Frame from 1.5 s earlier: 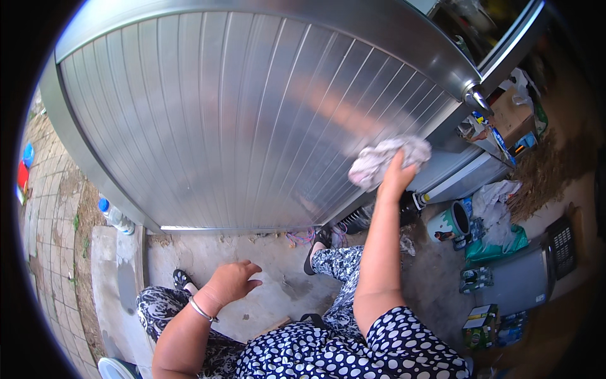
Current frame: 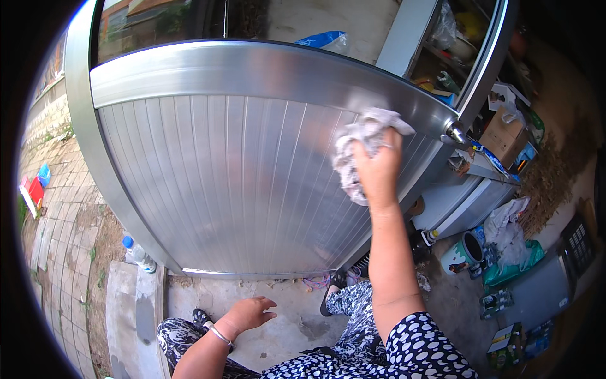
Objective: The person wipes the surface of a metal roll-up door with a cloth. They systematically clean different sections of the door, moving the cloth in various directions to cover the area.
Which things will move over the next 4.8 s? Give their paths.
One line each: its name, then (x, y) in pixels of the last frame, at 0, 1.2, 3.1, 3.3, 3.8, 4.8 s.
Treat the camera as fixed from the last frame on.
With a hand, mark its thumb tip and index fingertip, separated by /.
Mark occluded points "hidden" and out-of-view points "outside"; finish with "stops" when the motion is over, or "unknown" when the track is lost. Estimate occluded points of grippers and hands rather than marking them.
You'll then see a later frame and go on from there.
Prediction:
pale grey-pink cloth: (367, 147) (409, 174) (329, 205) (321, 227) (319, 206) (276, 226)
left hand: (277, 315)/(276, 306) (262, 307)/(259, 300) (269, 313)/(267, 303) (268, 313)/(266, 304) (267, 309)/(264, 300) (272, 319)/(268, 310)
right hand: (363, 141)/(377, 119) (413, 165)/(433, 154) (320, 216)/(313, 209) (310, 240)/(304, 235) (314, 213)/(306, 206) (268, 238)/(261, 233)

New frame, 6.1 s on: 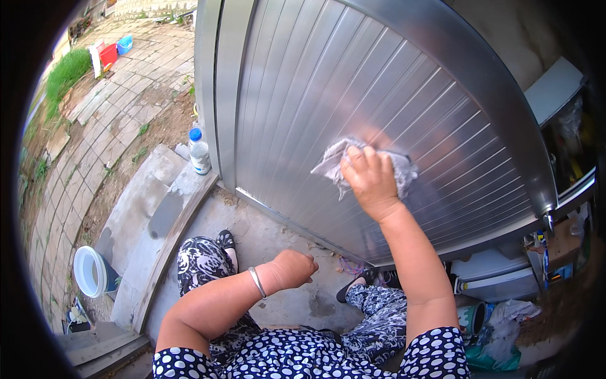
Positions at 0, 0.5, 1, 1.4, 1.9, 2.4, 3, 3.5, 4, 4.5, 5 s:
pale grey-pink cloth: (365, 166) (327, 207) (405, 85) (361, 113) (313, 192) (323, 116) (312, 128) (302, 194) (334, 77) (302, 85) (282, 172)
left hand: (308, 282)/(306, 271) (311, 285)/(309, 273) (308, 275)/(306, 264) (310, 280)/(308, 269) (313, 288)/(311, 276) (312, 279)/(310, 267) (314, 281)/(312, 272) (313, 283)/(314, 280) (312, 279)/(311, 270) (313, 279)/(313, 274) (315, 283)/(315, 282)
right hand: (352, 172)/(346, 162) (313, 216)/(310, 212) (420, 77)/(406, 61) (362, 111)/(345, 99) (298, 201)/(294, 197) (319, 118)/(312, 114) (302, 127)/(295, 122) (289, 203)/(285, 199) (346, 68)/(332, 57) (294, 81)/(285, 76) (266, 182)/(262, 177)

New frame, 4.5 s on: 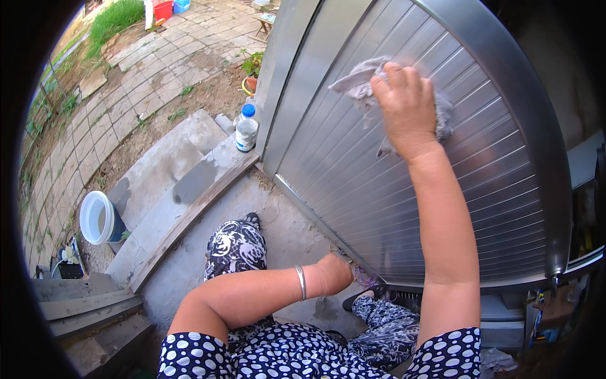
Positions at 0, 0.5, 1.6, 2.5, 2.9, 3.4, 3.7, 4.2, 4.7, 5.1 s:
pale grey-pink cloth: (393, 99) (333, 173) (360, 81) (358, 139) (476, 129) (369, 188) (346, 216) (410, 184) (450, 166) (370, 200)
left hand: (338, 285)/(338, 279) (339, 289)/(339, 287) (340, 279)/(340, 276) (347, 277)/(347, 275) (337, 272)/(339, 269) (335, 281)/(333, 279) (332, 288)/(330, 286) (333, 273)/(331, 272) (327, 272)/(327, 270) (332, 278)/(331, 276)
right hand: (385, 92)/(379, 85) (315, 178)/(312, 172) (342, 74)/(336, 71) (353, 139)/(349, 134) (488, 131)/(483, 112) (355, 193)/(354, 187) (331, 220)/(329, 217) (406, 187)/(403, 179) (450, 164)/(446, 153) (355, 204)/(353, 199)

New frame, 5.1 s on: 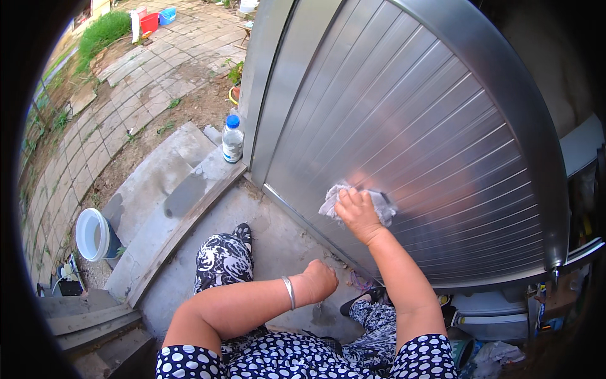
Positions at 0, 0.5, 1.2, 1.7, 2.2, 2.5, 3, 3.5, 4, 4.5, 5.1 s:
pale grey-pink cloth: (358, 205) (344, 210) (419, 38) (329, 146) (326, 167) (365, 63) (335, 87) (308, 172) (406, 106) (370, 171) (342, 217)
right hand: (343, 210)/(341, 205) (333, 218)/(330, 213) (412, 26)/(401, 11) (310, 154)/(305, 147) (312, 176)/(308, 170) (368, 56)/(359, 49) (318, 86)/(314, 83) (293, 181)/(289, 175) (421, 106)/(413, 90) (356, 174)/(351, 164) (328, 226)/(325, 219)

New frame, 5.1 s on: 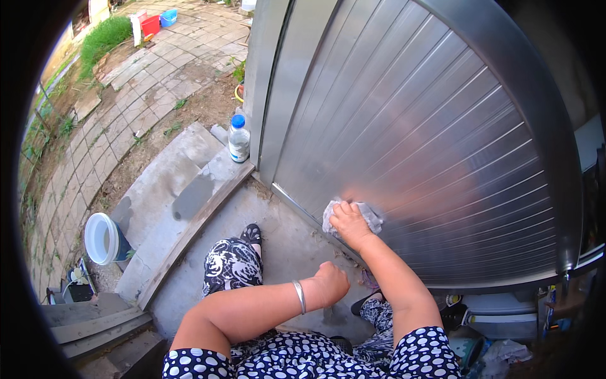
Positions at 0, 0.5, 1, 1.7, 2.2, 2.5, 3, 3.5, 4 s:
pale grey-pink cloth: (352, 216) (505, 163) (381, 204) (375, 222) (511, 178) (410, 213) (365, 241) (467, 204) (441, 219)
left hand: (334, 289)/(334, 286) (331, 281)/(331, 279) (331, 284)/(330, 282) (332, 288)/(331, 286) (325, 281)/(325, 278) (324, 283)/(324, 281) (328, 289)/(328, 287) (323, 286)/(325, 277) (319, 289)/(321, 279)
right hand: (338, 225)/(334, 218) (508, 177)/(516, 150) (369, 210)/(365, 202) (363, 230)/(359, 223) (516, 186)/(525, 166) (402, 217)/(398, 208) (350, 247)/(347, 241) (483, 218)/(481, 202) (443, 223)/(442, 211)

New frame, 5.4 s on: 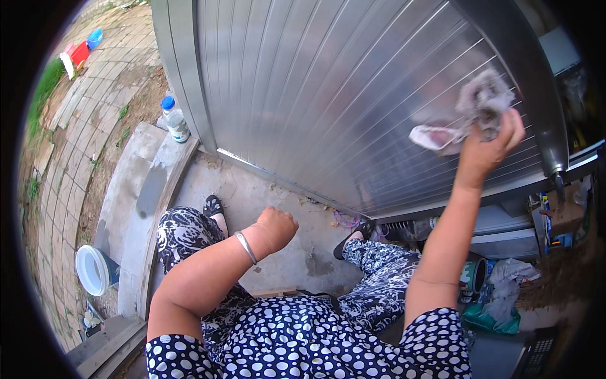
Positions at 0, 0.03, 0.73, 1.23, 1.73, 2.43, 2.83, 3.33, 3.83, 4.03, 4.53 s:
pale grey-pink cloth: (473, 112) (464, 116) (339, 196) (321, 199) (359, 187) (320, 172) (522, 115) (493, 162) (399, 190) (377, 196) (371, 197)
left hand: (284, 240)/(285, 229) (284, 240)/(285, 230) (289, 249)/(292, 243) (287, 248)/(288, 241) (315, 194)/(314, 177) (328, 164)/(322, 146) (495, 114)/(542, 111) (483, 172)/(500, 175) (394, 203)/(410, 206) (374, 208)/(388, 212) (364, 210)/(373, 212)
right hand: (476, 119)/(499, 105) (467, 123)/(490, 111) (350, 186)/(360, 193) (333, 190)/(328, 184) (360, 184)/(363, 166) (343, 214)/(351, 201) (333, 224)/(340, 212) (325, 238)/(330, 230) (301, 256)/(302, 257) (296, 262)/(296, 262) (282, 264)/(279, 249)

